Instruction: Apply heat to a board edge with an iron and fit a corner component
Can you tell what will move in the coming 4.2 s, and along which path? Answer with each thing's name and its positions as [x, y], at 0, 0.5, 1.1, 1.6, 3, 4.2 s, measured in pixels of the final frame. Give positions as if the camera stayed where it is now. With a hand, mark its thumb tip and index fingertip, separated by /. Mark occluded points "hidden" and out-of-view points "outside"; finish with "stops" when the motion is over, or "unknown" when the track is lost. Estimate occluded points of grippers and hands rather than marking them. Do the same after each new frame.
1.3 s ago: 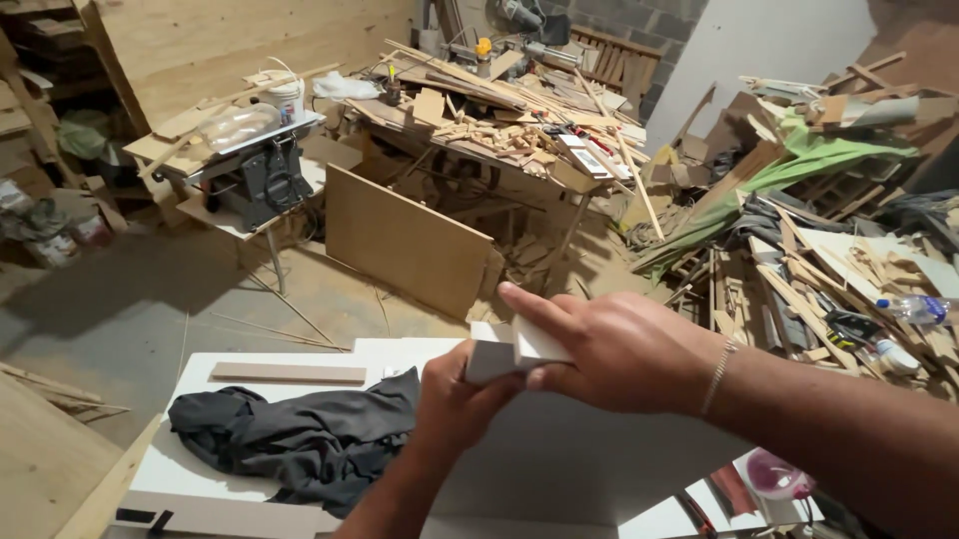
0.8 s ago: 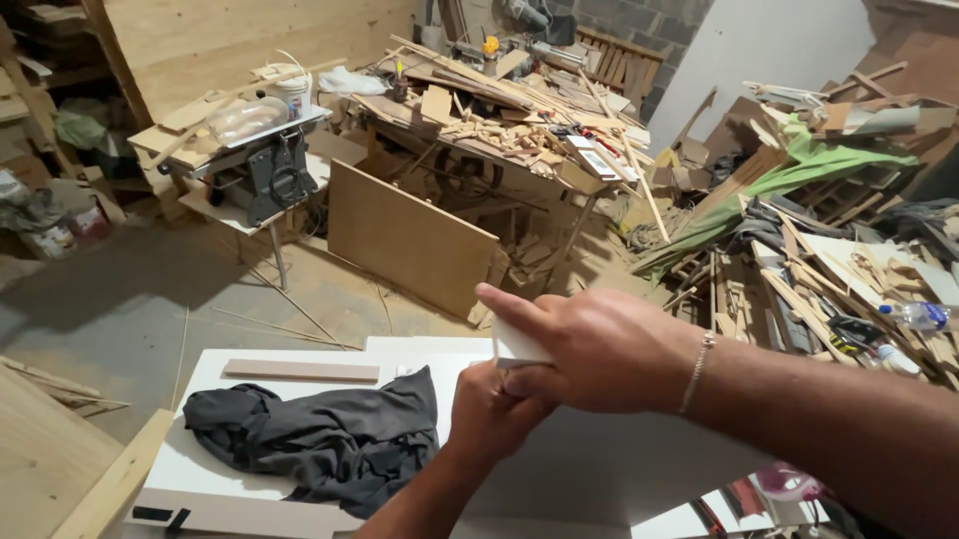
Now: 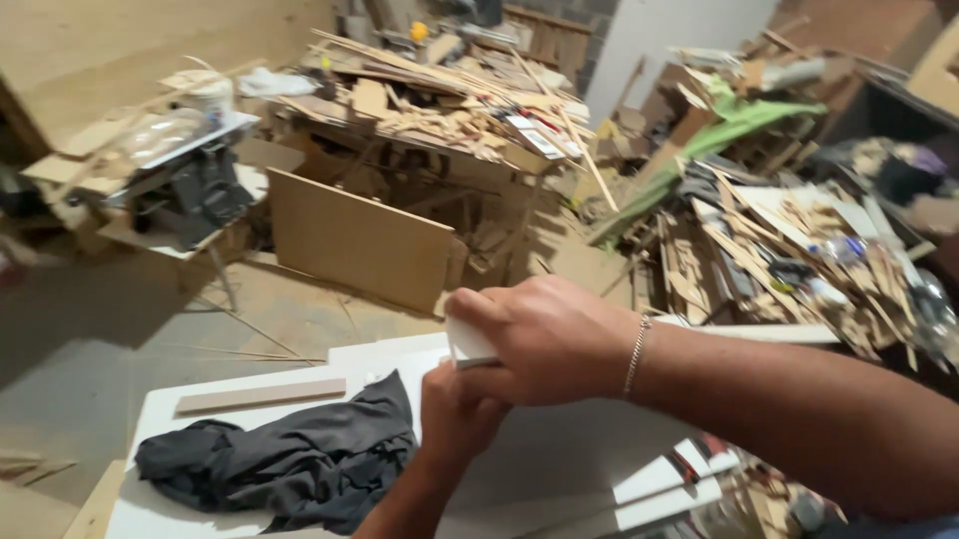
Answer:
small white block: [470, 341] [670, 336] [770, 328] [710, 329] [769, 336] [482, 349]
large white laminated board: [569, 442] [570, 414] [549, 399] [562, 407] [570, 412] [591, 433]
left hand: [514, 384]/[491, 394] [495, 389]/[471, 390] [439, 385]/[415, 378] [465, 388]/[449, 388] [472, 387]/[456, 388] [500, 373]/[477, 386]
right hand: [462, 379]/[471, 327] [653, 374]/[653, 318] [760, 364]/[747, 320] [702, 370]/[704, 315] [758, 383]/[752, 323] [483, 402]/[483, 323]

